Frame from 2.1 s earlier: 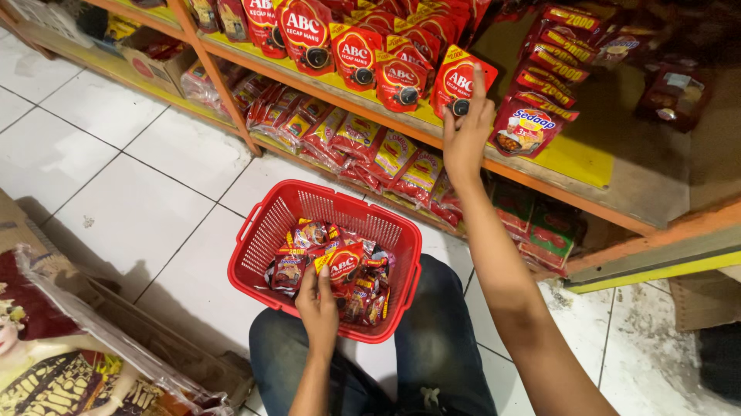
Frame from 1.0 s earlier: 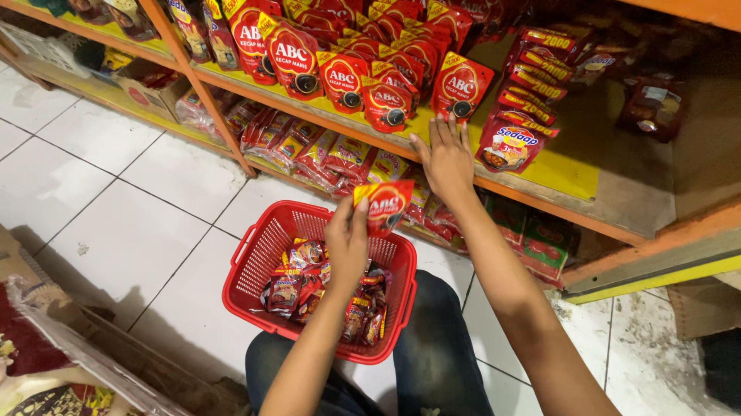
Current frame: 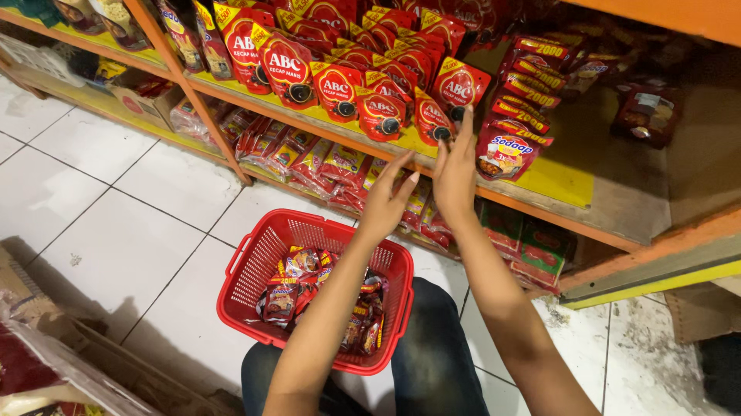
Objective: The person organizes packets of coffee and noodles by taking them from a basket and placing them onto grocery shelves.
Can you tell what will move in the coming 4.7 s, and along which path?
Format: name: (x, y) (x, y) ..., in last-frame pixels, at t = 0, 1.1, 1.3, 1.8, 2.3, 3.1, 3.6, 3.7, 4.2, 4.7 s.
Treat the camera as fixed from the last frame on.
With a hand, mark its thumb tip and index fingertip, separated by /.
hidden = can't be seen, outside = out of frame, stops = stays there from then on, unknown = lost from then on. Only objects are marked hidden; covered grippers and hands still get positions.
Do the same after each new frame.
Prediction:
red ABC sauce pouch: (434, 119) (456, 92) (464, 86) (464, 80) hidden hidden hidden hidden hidden hidden
left hand: (417, 178)/(412, 152) (388, 213)/(393, 200) (390, 216)/(395, 204) (382, 224)/(388, 213) (309, 293)/(311, 283) (326, 312)/(308, 286) (280, 306)/(266, 285) (283, 310)/(267, 288) (284, 311)/(274, 287) (277, 298)/(273, 285)
right hand: (443, 144)/(471, 110) (413, 132)/(437, 119) (415, 124)/(444, 114) (420, 120)/(447, 111) (359, 269)/(350, 243) (324, 307)/(324, 302) (308, 298)/(314, 273) (311, 293)/(324, 275) (311, 292)/(313, 296) (371, 279)/(368, 272)

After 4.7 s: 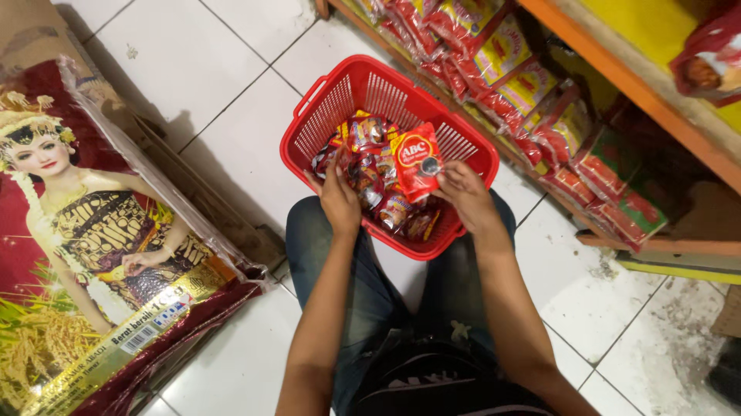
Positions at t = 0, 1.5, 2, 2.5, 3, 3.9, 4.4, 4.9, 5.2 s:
red ABC sauce pouch: (417, 161) (651, 236) outside outside hidden hidden hidden hidden hidden
red ABC sauce pouch: hidden (483, 166) (476, 148) (491, 156) (484, 161) (487, 159) (518, 140) outside outside
red ABC sauce pouch: hidden hidden hidden hidden hidden hidden (487, 132) (470, 151) (478, 151)
left hand: (339, 168)/(337, 152) (479, 173)/(488, 176) (468, 141)/(479, 144) (486, 146)/(492, 154) (479, 150)/(485, 158) (483, 148)/(489, 161) (487, 130)/(502, 129) (456, 139)/(450, 174) (461, 148)/(472, 166)
right hand: (441, 178)/(440, 169) (533, 186)/(536, 176) (645, 106)/(644, 108) (692, 14)/outside (589, 49)/(624, 24) outside (583, 118)/(578, 106) outside (608, 46)/(611, 8)

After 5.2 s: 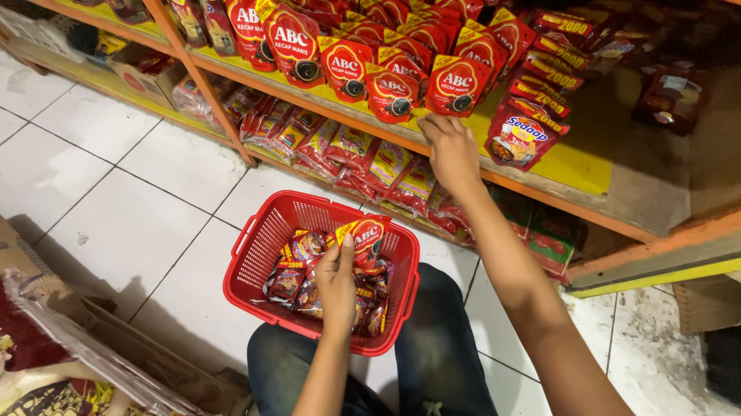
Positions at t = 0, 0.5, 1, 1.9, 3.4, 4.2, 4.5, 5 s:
red ABC sauce pouch: (456, 87) (465, 73) (468, 75) hidden hidden hidden hidden hidden
red ABC sauce pouch: (364, 239) (359, 246) (354, 244) (371, 248) (466, 84) stops
left hand: (347, 242)/(362, 253) (343, 243)/(356, 263) (338, 243)/(354, 255) (374, 261)/(371, 243) (297, 284)/(295, 266) (296, 295)/(287, 273) (295, 293)/(288, 274) (291, 291)/(287, 272)
right hand: (432, 141)/(421, 120) (440, 118)/(434, 102) (438, 121)/(433, 106) (395, 243)/(393, 243) (361, 266)/(363, 238) (328, 267)/(312, 240) (330, 273)/(320, 260) (315, 267)/(306, 244)

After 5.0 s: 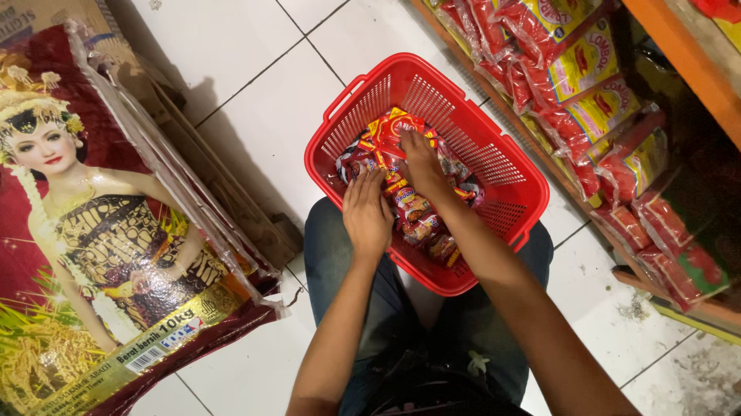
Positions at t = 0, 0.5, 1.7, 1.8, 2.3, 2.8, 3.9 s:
red ABC sauce pouch: (399, 132) (395, 133) (442, 199) (440, 197) (450, 209) (450, 219) outside
left hand: (378, 194)/(381, 171) (379, 191)/(384, 169) (425, 202)/(435, 208) (431, 203)/(434, 204) (441, 213)/(447, 200) (452, 222)/(453, 212) (507, 207)/(516, 210)
right hand: (399, 162)/(399, 130) (397, 158)/(389, 126) (447, 239)/(445, 218) (441, 246)/(432, 232) (467, 233)/(492, 203) (472, 222)/(470, 209) outside

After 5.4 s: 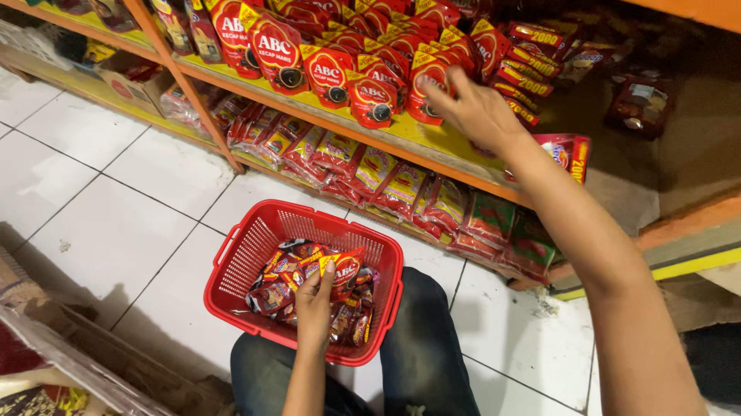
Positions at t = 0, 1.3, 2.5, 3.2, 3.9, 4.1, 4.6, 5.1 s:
red ABC sauce pouch: (342, 272) (380, 265) (384, 257) (433, 89) (420, 98) stops
maroon Sedaap pouch: (558, 157) (535, 186) (512, 133) stops
red plastic basket: (304, 282) (304, 282) (304, 282) (304, 282) (304, 282) (304, 282) (310, 265) (314, 262)
left hand: (329, 266)/(344, 268) (366, 255)/(379, 260) (362, 249)/(379, 249) (341, 265)/(339, 240) (316, 285)/(318, 270) (292, 291)/(285, 266) (264, 301)/(257, 282) (269, 304)/(262, 283)
right hand: (436, 107)/(424, 77) (529, 197)/(521, 201) (426, 243)/(423, 227) (423, 111)/(447, 103) (415, 160)/(448, 137) (361, 223)/(359, 202) (337, 317)/(332, 282) (318, 282)/(323, 274)

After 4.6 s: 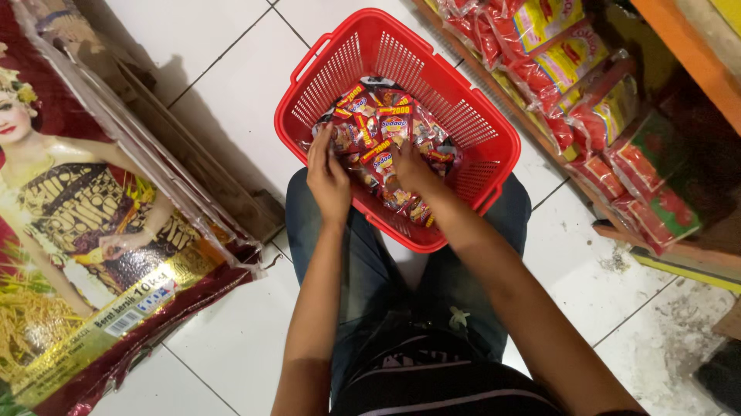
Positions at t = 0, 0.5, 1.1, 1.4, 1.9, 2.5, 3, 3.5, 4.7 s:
red plastic basket: (397, 129) (404, 127) (403, 124) (402, 123) (399, 125) (390, 118) (406, 129) (414, 140) (495, 208)
left hand: (329, 151)/(328, 126) (334, 157)/(334, 129) (332, 154)/(335, 129) (330, 158)/(334, 130) (332, 157)/(335, 130) (346, 144)/(342, 124) (358, 146)/(350, 129) (362, 155)/(362, 142) (604, 234)/(602, 183)
right hand: (386, 185)/(393, 145) (386, 145)/(392, 136) (406, 128)/(422, 110) (366, 175)/(340, 132) (395, 190)/(389, 166) (395, 141)/(412, 109) (404, 134)/(417, 117) (412, 126)/(420, 114) outside

